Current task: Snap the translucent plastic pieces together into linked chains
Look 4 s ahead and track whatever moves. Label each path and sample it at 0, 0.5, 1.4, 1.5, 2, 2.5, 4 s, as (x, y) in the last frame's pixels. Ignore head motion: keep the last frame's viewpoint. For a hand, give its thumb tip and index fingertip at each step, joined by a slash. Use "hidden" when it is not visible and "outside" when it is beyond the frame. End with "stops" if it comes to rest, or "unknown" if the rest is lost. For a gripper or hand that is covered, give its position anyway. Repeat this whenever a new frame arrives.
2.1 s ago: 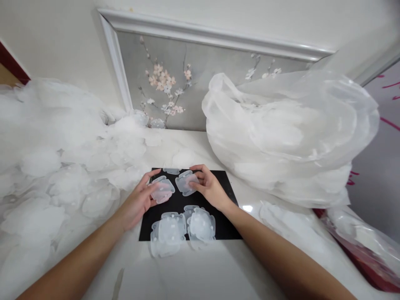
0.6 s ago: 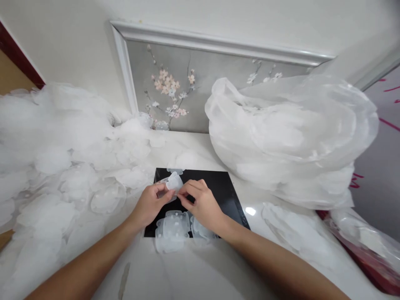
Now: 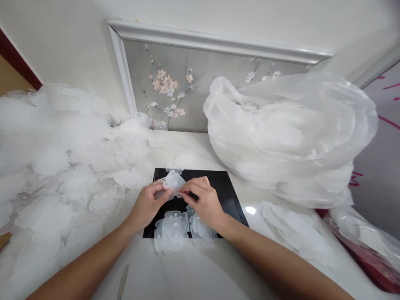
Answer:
translucent plastic piece: (164, 191) (166, 189) (171, 195) (170, 196) (164, 190) (165, 191) (161, 182)
translucent plastic piece: (185, 161) (185, 161) (185, 161) (185, 161) (185, 161) (183, 163) (185, 180)
left hand: (174, 189)/(178, 190) (173, 189)/(177, 190) (162, 181)/(178, 185) (156, 177)/(173, 173) (145, 169)/(167, 173) (149, 171)/(168, 175) (144, 165)/(162, 169)
right hand: (181, 190)/(180, 195) (188, 181)/(190, 186) (265, 212)/(255, 191) (292, 220)/(283, 201) (209, 173)/(199, 163) (189, 165)/(185, 165) (200, 175)/(191, 175)

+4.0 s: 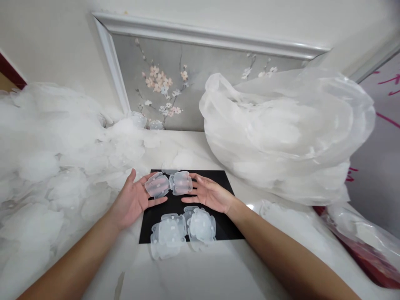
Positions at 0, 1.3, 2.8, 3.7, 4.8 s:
translucent plastic piece: (157, 185) (171, 237) hidden hidden hidden
translucent plastic piece: (181, 182) (202, 228) hidden hidden hidden
translucent plastic piece: (171, 169) (171, 169) (159, 201) (159, 187) (168, 245)
translucent plastic piece: hidden hidden (184, 185) (187, 184) (201, 231)
left hand: (138, 168)/(158, 172) (173, 227)/(181, 213) (153, 187)/(164, 176) (161, 187)/(165, 186) (157, 225)/(171, 223)
right hand: (197, 177)/(187, 177) (196, 217)/(189, 210) (187, 186)/(187, 191) (201, 167)/(188, 177) (198, 196)/(187, 198)

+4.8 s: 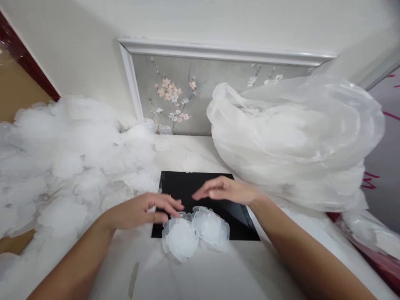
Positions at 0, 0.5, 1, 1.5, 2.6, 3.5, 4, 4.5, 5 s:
translucent plastic piece: hidden (151, 189) (161, 181) (163, 180) (175, 192) (169, 192) (171, 194) (170, 190) (182, 243)
translucent plastic piece: hidden (194, 166) (191, 188) (193, 187) (195, 188) (197, 185) (198, 186) (198, 185) (207, 227)
left hand: (170, 216)/(182, 216) (154, 182)/(156, 184) (159, 179)/(165, 175) (159, 179)/(161, 184) (170, 201)/(177, 181) (159, 171)/(172, 178) (166, 177)/(176, 179) (169, 178)/(177, 176) (166, 206)/(177, 211)
right hand: (207, 193)/(196, 196) (194, 168)/(191, 172) (200, 183)/(196, 184) (195, 186)/(194, 188) (200, 204)/(198, 181) (206, 172)/(201, 176) (207, 173)/(200, 178) (206, 172)/(200, 176) (209, 199)/(207, 207)

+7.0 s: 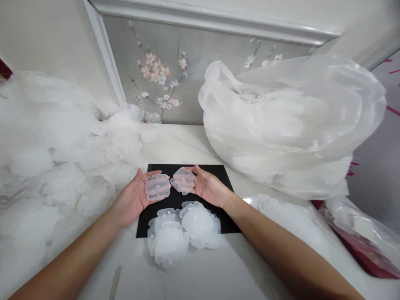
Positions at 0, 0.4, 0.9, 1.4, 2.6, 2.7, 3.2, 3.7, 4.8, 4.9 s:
translucent plastic piece: (157, 187) (157, 186) (156, 183) (156, 184) (156, 192) (164, 211) (171, 230) hidden hidden hidden
translucent plastic piece: (183, 180) (183, 180) (188, 185) (190, 197) (181, 179) (180, 179) (179, 181) (176, 186) (176, 191) (176, 194)
left hand: (144, 169)/(160, 173) (140, 167)/(159, 172) (142, 168)/(158, 168) (156, 180)/(159, 177) (158, 185)/(161, 182) (169, 208)/(172, 200) (173, 203)/(169, 201) (171, 201)/(169, 204) (146, 192)/(145, 196) (139, 187)/(138, 190)
right hand: (193, 163)/(185, 170) (192, 165)/(185, 171) (191, 182)/(194, 179) (190, 185)/(183, 185) (187, 180)/(185, 178) (187, 180)/(185, 178) (182, 184)/(191, 185) (175, 190)/(188, 192) (176, 196)/(182, 192) (177, 199)/(183, 195)

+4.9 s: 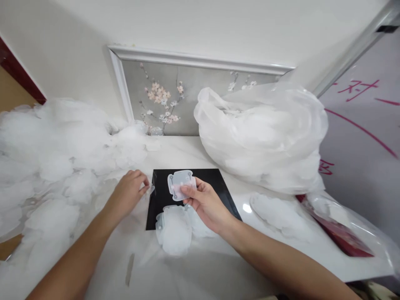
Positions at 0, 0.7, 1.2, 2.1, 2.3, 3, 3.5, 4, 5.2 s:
translucent plastic piece: hidden (147, 186) (127, 185) (165, 182) (167, 183) (166, 190) (166, 187) (164, 186) (177, 204)
translucent plastic piece: hidden hidden (142, 191) (188, 183) (189, 183) (188, 182) (189, 182) (189, 182) (186, 185)
left hand: (150, 186)/(148, 189) (137, 190)/(150, 180) (127, 181)/(130, 182) (154, 167)/(168, 172) (152, 167)/(168, 173) (167, 184)/(166, 176) (168, 179)/(164, 181) (152, 169)/(164, 173) (154, 170)/(164, 177)
right hand: (182, 187)/(187, 187) (276, 196)/(282, 193) (143, 195)/(144, 196) (194, 172)/(187, 174) (196, 170)/(188, 173) (197, 168)/(191, 174) (197, 168)/(191, 175) (197, 169)/(192, 175) (191, 184)/(189, 178)

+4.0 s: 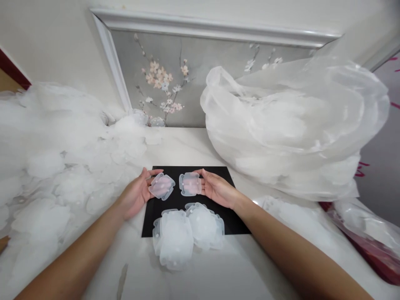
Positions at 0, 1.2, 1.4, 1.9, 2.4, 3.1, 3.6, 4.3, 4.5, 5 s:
translucent plastic piece: (162, 186) (176, 209) (176, 209) hidden hidden hidden hidden hidden hidden hidden
translucent plastic piece: (190, 183) (187, 185) (187, 182) (181, 207) hidden hidden hidden hidden hidden hidden
pile of translucent plastic pieces: (186, 233) (186, 233) (186, 233) (186, 233) (183, 232) (185, 193) hidden hidden hidden hidden
small bunch of translucent plastic pieces: hidden hidden hidden hidden hidden hidden hidden hidden (100, 202) (167, 191)
left hand: (148, 167)/(162, 171) (147, 171)/(161, 178) (135, 177)/(136, 169) (127, 185)/(124, 166) (176, 257)/(181, 215) (153, 197)/(162, 180) (107, 168)/(116, 165) (108, 221)/(103, 183) (107, 208)/(107, 183) (163, 199)/(162, 186)
right hand: (201, 169)/(194, 175) (192, 184)/(191, 178) (190, 180)/(192, 179) (181, 206)/(182, 199) (191, 243)/(178, 206) (178, 195)/(180, 172) (235, 107)/(234, 97) (105, 204)/(102, 175) (95, 198)/(92, 178) (190, 186)/(187, 165)

